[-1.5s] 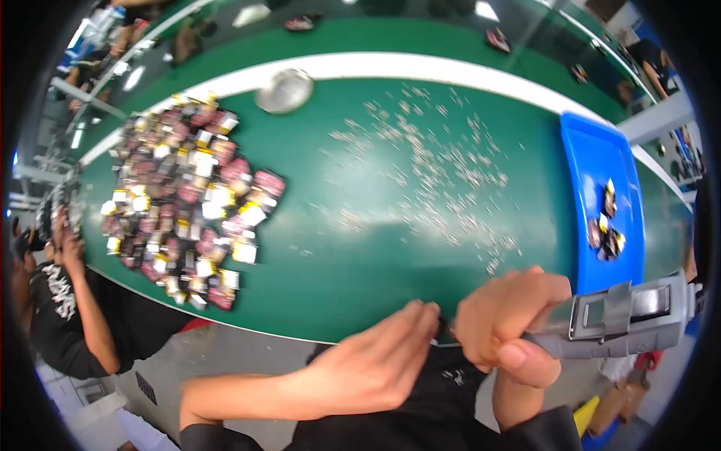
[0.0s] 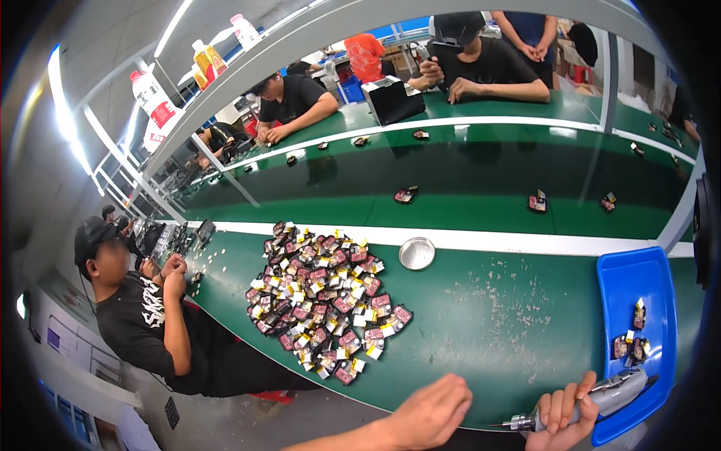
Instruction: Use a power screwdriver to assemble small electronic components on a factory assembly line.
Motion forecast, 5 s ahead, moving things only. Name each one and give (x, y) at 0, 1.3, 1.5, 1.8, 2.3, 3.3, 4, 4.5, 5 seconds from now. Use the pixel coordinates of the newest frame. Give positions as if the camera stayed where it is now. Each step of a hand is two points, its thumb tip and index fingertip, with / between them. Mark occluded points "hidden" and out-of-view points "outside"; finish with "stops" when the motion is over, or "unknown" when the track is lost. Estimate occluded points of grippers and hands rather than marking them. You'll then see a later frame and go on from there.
grey power screwdriver: (588, 404) (584, 404) (585, 402) (584, 402) (587, 397) (586, 394) (537, 432) (525, 436) (573, 394)
small black and pink circuit module: (406, 195) (406, 195) (406, 195) (406, 195) (406, 195) (367, 192) (492, 406) (493, 408) (489, 412)
left hand: (466, 403)/(466, 400) (490, 421)/(489, 422) (492, 421)/(489, 421) (495, 420)/(490, 420) (494, 413)/(496, 409) (370, 197)/(364, 190) (464, 419)/(484, 400) (461, 427)/(482, 406) (461, 427)/(474, 411)
right hand: (582, 394)/(580, 391) (592, 393)/(589, 387) (591, 389)/(588, 385) (588, 389)/(586, 387) (593, 383)/(590, 380) (572, 393)/(567, 391) (516, 446)/(512, 442) (493, 442)/(493, 434) (577, 389)/(568, 391)

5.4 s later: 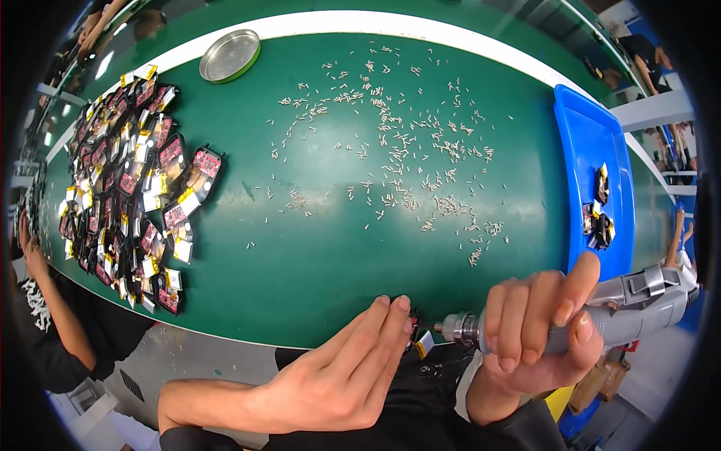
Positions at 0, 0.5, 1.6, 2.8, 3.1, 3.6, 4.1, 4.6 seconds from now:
grey power screwdriver: (580, 319) (579, 323) (552, 299) (557, 312) (558, 310) (562, 316) (566, 352) (565, 349)
left hand: (375, 349)/(391, 324) (378, 349)/(393, 325) (207, 239)/(194, 205) (229, 188)/(226, 176) (236, 197)/(249, 174) (259, 268)/(253, 265) (383, 350)/(389, 345) (397, 361)/(393, 360)
right hand: (589, 312)/(566, 307) (568, 338)/(560, 316) (550, 293)/(541, 291) (540, 311)/(531, 308) (542, 310)/(533, 305) (546, 312)/(540, 309) (603, 341)/(591, 336) (613, 330)/(603, 327)

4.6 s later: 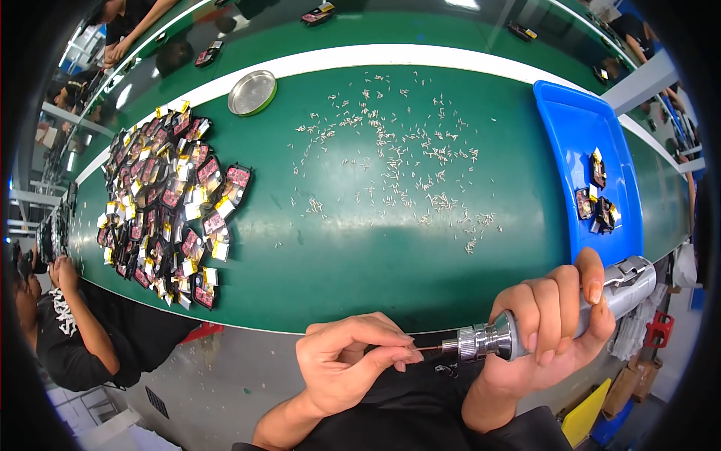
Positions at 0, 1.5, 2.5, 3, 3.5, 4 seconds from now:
grey power screwdriver: (558, 316) (539, 280) (540, 278) (529, 275) (542, 282) (538, 281)
small black and pink circuit module: (208, 53) (208, 53) (232, 65) (219, 61) (347, 258) (377, 279)
left hand: (401, 339)/(399, 340) (174, 76)/(166, 71) (227, 76)/(218, 75) (228, 71)/(219, 55) (365, 278)/(368, 253) (350, 297)/(364, 262)
right hand: (605, 291)/(594, 290) (537, 264)/(528, 265) (530, 272)/(523, 267) (512, 261)/(508, 261) (527, 263)/(523, 270) (524, 263)/(517, 263)

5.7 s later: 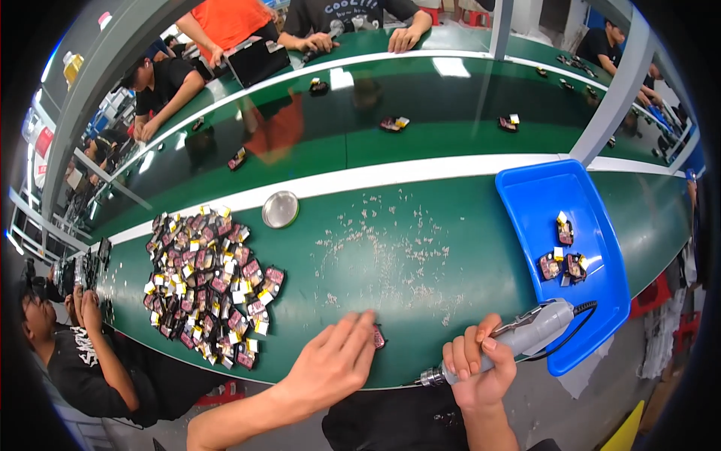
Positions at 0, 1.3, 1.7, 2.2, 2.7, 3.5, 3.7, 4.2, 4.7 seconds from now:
grey power screwdriver: (505, 344) (465, 389) (491, 380) (496, 339) (488, 339) (521, 328) (512, 332) (513, 336) (547, 328)
small black and pink circuit module: (377, 336) (409, 368) (407, 371) (411, 375) (412, 370) hidden hidden hidden hidden
left hand: (365, 350)/(375, 332) (396, 386)/(397, 368) (391, 387)/(389, 370) (393, 392)/(394, 373) (395, 385)/(395, 369) (223, 296)/(207, 271) (290, 278)/(288, 262) (310, 257)/(306, 249) (398, 364)/(393, 363)
right hand: (490, 336)/(484, 338) (423, 399)/(422, 391) (459, 399)/(451, 392) (503, 337)/(492, 337) (441, 358)/(458, 359) (510, 317)/(505, 321) (504, 323)/(497, 327) (502, 331)/(497, 334) (526, 322)/(520, 320)

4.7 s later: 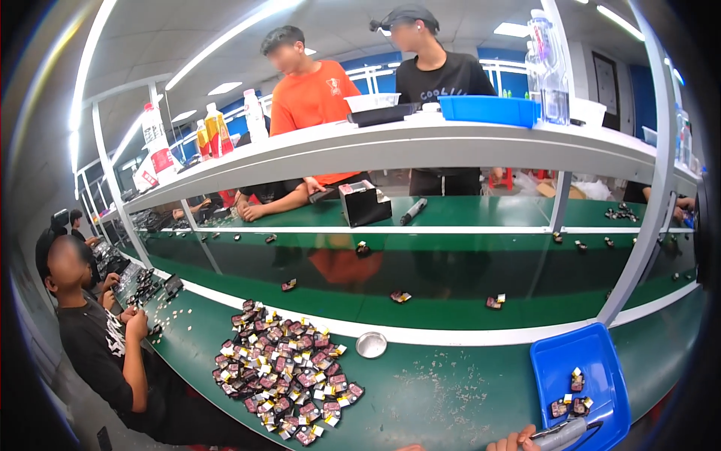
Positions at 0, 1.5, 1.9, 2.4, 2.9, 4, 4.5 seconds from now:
grey power screwdriver: (543, 441) (525, 444) (520, 445) (519, 444) (518, 443) outside outside
small black and pink circuit module: (290, 284) (290, 284) (290, 284) (261, 277) (351, 331) outside outside
left hand: outside outside/(430, 440) (281, 294)/(275, 296) (268, 285)/(263, 280) (341, 332)/(353, 324) outside outside
right hand: (528, 438)/(524, 437) (530, 434)/(526, 435) (514, 440)/(512, 436) (512, 442)/(510, 441) (516, 438)/(514, 441) outside outside

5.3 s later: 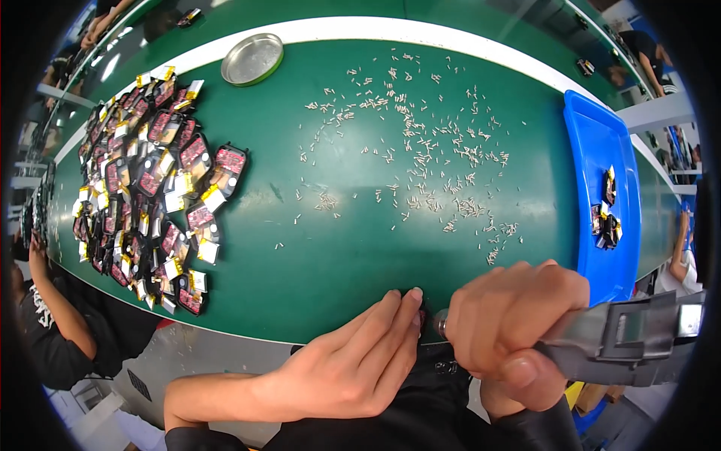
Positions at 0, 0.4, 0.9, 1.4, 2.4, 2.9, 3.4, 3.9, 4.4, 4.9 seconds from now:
grey power screwdriver: (586, 338) (589, 337) (563, 298) (567, 305) (583, 351) (578, 357) (575, 316) (578, 294) (569, 311) (560, 326)
small black and pink circuit module: (187, 17) (187, 17) (187, 17) (187, 17) (187, 17) (187, 17) (187, 17) (187, 17) (121, 42) hidden
left hand: (391, 345)/(398, 317) (395, 348)/(405, 322) (252, 225)/(251, 188) (282, 189)/(283, 180) (393, 369)/(403, 369) (413, 377)/(415, 377) (423, 349)/(427, 322) (120, 82)/(107, 78) (143, 65)/(143, 53) (341, 297)/(383, 239)
right hand: (516, 361)/(527, 336) (544, 370)/(541, 344) (554, 291)/(546, 288) (555, 300)/(545, 299) (618, 338)/(613, 333) (609, 349)/(601, 341) (597, 305)/(586, 303) (536, 309)/(527, 300) (540, 292)/(531, 296) (533, 340)/(524, 335)

